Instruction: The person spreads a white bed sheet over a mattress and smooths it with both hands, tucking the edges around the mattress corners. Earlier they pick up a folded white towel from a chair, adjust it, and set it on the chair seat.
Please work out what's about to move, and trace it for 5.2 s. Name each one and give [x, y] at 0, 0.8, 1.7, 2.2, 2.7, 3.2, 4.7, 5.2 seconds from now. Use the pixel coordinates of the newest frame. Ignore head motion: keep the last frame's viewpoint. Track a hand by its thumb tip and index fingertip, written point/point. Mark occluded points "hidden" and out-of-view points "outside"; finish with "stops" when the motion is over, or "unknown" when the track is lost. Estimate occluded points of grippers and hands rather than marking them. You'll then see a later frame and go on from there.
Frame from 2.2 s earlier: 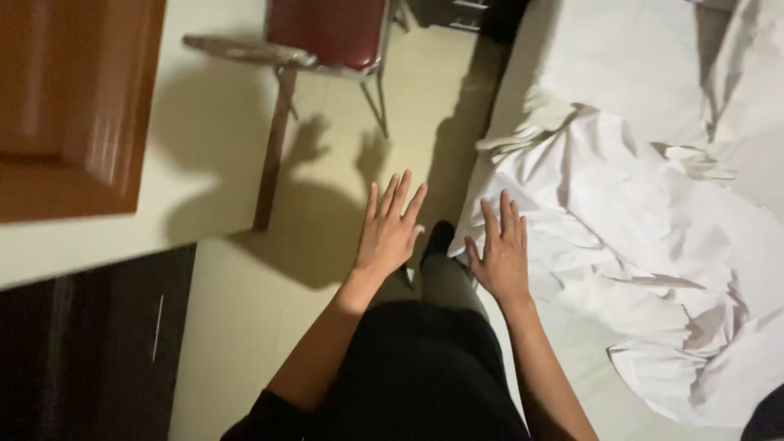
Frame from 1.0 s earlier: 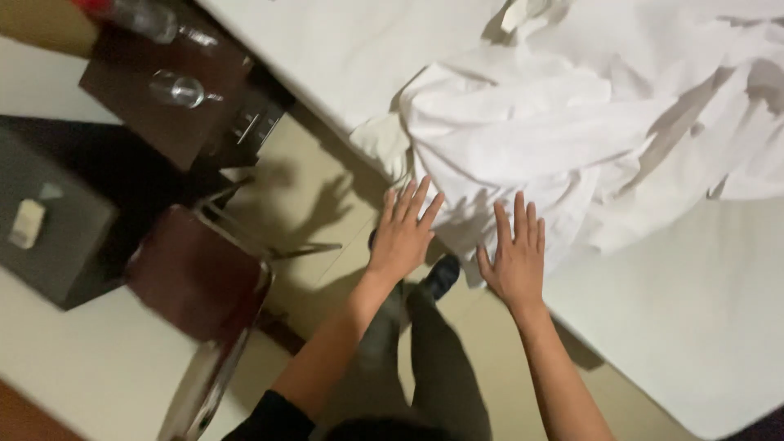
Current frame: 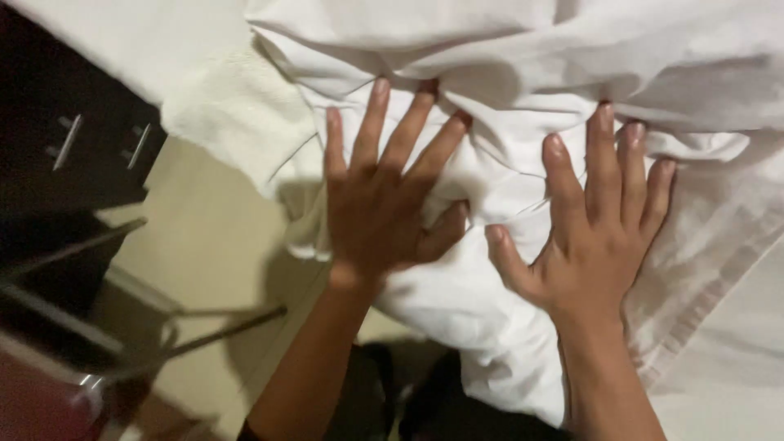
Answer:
cream terry towel: [245, 123] [245, 123] [245, 123] [245, 123] [245, 123] [245, 123] [374, 94] [418, 132]
white bed sheet: [539, 110] [687, 130] [775, 197] [774, 199] outside outside outside outside
left hand: [464, 195]/[456, 119] [455, 149]/[426, 73] [452, 143]/[472, 79] [488, 173]/[512, 108] [707, 239]/outside [684, 309]/[724, 252] [498, 228]/[541, 177] [513, 313]/[537, 274]
right hand: [496, 212]/[553, 133] [514, 170]/[577, 69] [522, 212]/[555, 127] [575, 249]/[600, 182] [745, 305]/outside [556, 196]/[655, 36] [528, 277]/[582, 166] [570, 335]/[575, 287]

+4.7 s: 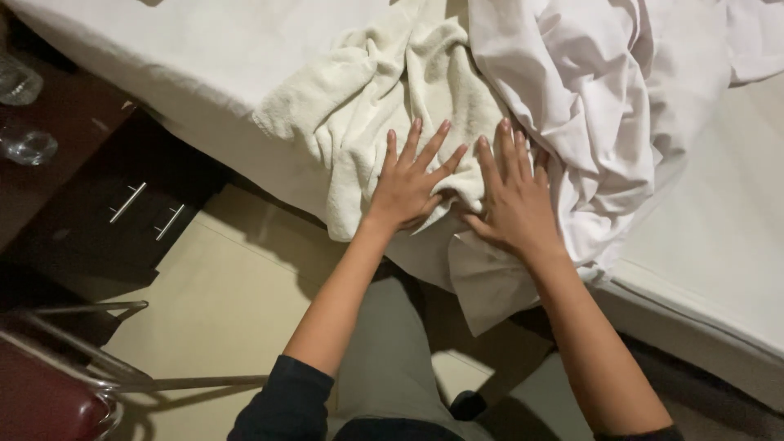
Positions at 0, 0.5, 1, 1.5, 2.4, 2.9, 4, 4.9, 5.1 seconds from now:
cream terry towel: [386, 123] [409, 144] [422, 165] [411, 141] [415, 176] [399, 167] [397, 180] [423, 210] [424, 214]
white bed sheet: [600, 123] [626, 111] stops
left hand: [450, 198]/[467, 147] [454, 250]/[464, 200] [452, 291]/[453, 241] [451, 190]/[439, 143] [388, 266]/[402, 237] [416, 190]/[410, 150] [412, 99]/[440, 69] [429, 150]/[442, 118] [432, 207]/[459, 162]
right hand: [464, 219]/[485, 136] [487, 254]/[482, 199] [484, 303]/[487, 238] [456, 202]/[495, 127] [430, 295]/[436, 236] [444, 305]/[439, 246] [462, 281]/[464, 238] [488, 292]/[485, 223] [506, 294]/[502, 219]

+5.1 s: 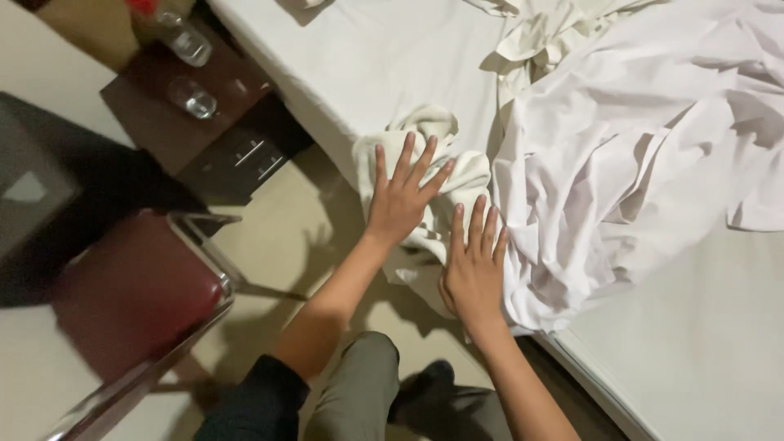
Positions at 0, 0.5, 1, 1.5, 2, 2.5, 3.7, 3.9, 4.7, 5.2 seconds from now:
cream terry towel: [423, 190] [379, 241] [285, 317] [135, 340] outside outside outside outside outside [3, 297]
left hand: [426, 185]/[451, 158] [323, 232]/[327, 202] [124, 367]/[124, 345] outside outside outside outside outside outside [24, 323]/outside
right hand: [455, 258]/[464, 205] [472, 283]/[459, 218] [455, 240]/[418, 190] [303, 166]/[209, 135] [123, 160]/outside [65, 177]/outside [78, 198]/[10, 172] [27, 217]/outside [30, 196]/outside [20, 293]/outside

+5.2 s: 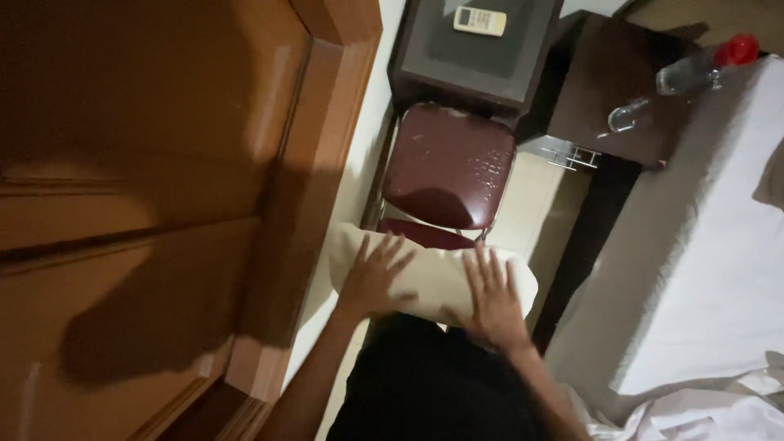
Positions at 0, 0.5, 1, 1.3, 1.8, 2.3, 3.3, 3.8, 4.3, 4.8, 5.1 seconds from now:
cream terry towel: [435, 279] [431, 283] [428, 286] [431, 262] [424, 262] [411, 252] [414, 259] [418, 258] [415, 260] [412, 259] [409, 275]
left hand: [415, 294]/[414, 248] [399, 310]/[420, 283] [411, 289]/[414, 246] [401, 297]/[414, 251] [400, 294]/[402, 243] [377, 278]/[377, 238] [391, 274]/[389, 247] [377, 276]/[389, 255] [389, 286]/[385, 241] [376, 275]/[390, 252] [380, 281]/[392, 259]
right hand: [446, 300]/[470, 247] [444, 314]/[444, 277] [456, 303]/[457, 255] [443, 309]/[465, 254] [453, 316]/[469, 258] [424, 309]/[458, 249] [436, 287]/[445, 246] [448, 302]/[445, 267] [438, 309]/[447, 258] [430, 299]/[434, 260] [435, 296]/[436, 258]

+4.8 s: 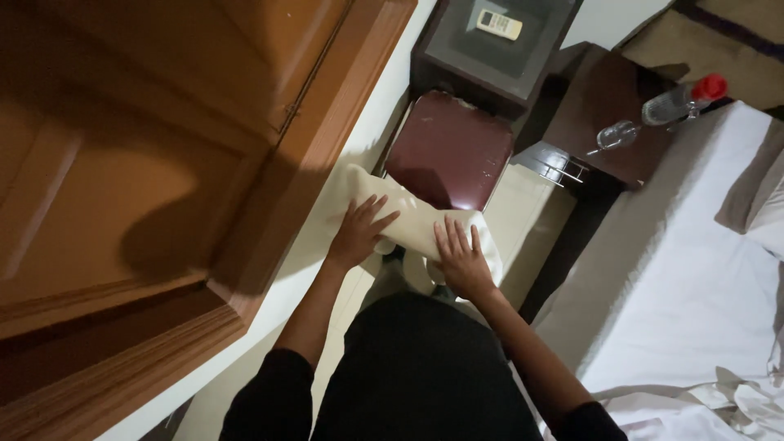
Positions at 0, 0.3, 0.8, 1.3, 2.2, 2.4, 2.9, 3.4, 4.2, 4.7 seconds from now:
cream terry towel: [416, 227] [413, 240] [418, 232] [419, 232] [395, 238] stops
left hand: [382, 237]/[399, 213] [386, 241]/[401, 219] [391, 224]/[393, 206] [392, 235]/[393, 215] [428, 308]/[427, 275] [420, 331]/[425, 299] [411, 413]/[408, 374] outside/[471, 424] outside outside
right hand: [432, 262]/[440, 225] [438, 257]/[444, 219] [448, 252]/[461, 219] [444, 283]/[465, 238] [467, 330]/[494, 294] [465, 359]/[490, 321] [450, 438]/[484, 396] outside outside outside

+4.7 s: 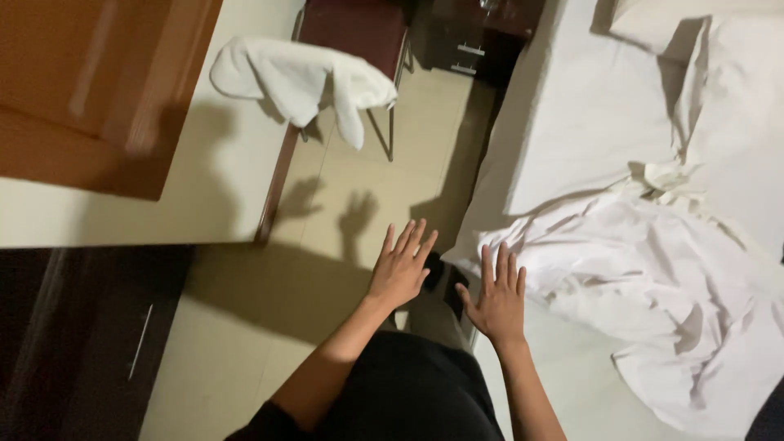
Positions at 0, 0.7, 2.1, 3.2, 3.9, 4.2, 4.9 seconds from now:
white bed sheet: [649, 288] [649, 288] [649, 288] [560, 300] [552, 296] [555, 300] [570, 306]
left hand: [426, 271]/[433, 231] [417, 335]/[432, 297] [478, 302]/[500, 279] [484, 221]/[506, 215] [488, 301]/[511, 281] [479, 307]/[509, 295] [490, 305]/[507, 285]
right hand: [458, 286]/[487, 246] [446, 355]/[481, 322] [487, 321]/[520, 300] [492, 299]/[528, 294] [508, 312]/[526, 296] [505, 328]/[519, 307] [506, 334]/[547, 334]

